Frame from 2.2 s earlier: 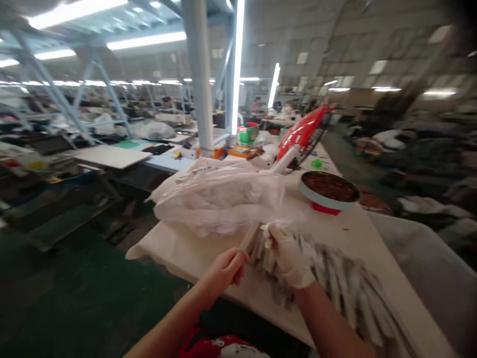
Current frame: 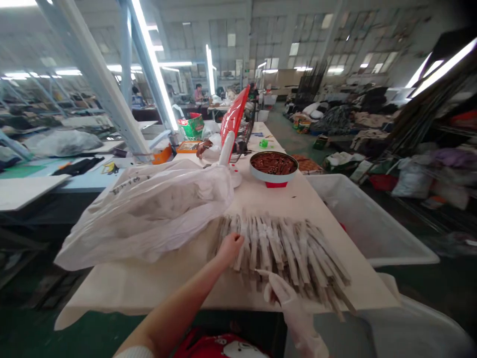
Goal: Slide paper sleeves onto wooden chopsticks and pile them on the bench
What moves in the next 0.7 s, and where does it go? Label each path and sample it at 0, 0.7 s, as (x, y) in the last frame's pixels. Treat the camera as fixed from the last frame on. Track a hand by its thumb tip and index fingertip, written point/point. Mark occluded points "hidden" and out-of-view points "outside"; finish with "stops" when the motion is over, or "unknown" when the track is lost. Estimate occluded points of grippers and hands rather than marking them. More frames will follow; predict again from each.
left hand: (242, 239)/(242, 243) (247, 308)/(248, 298)
right hand: (273, 275)/(262, 272) outside

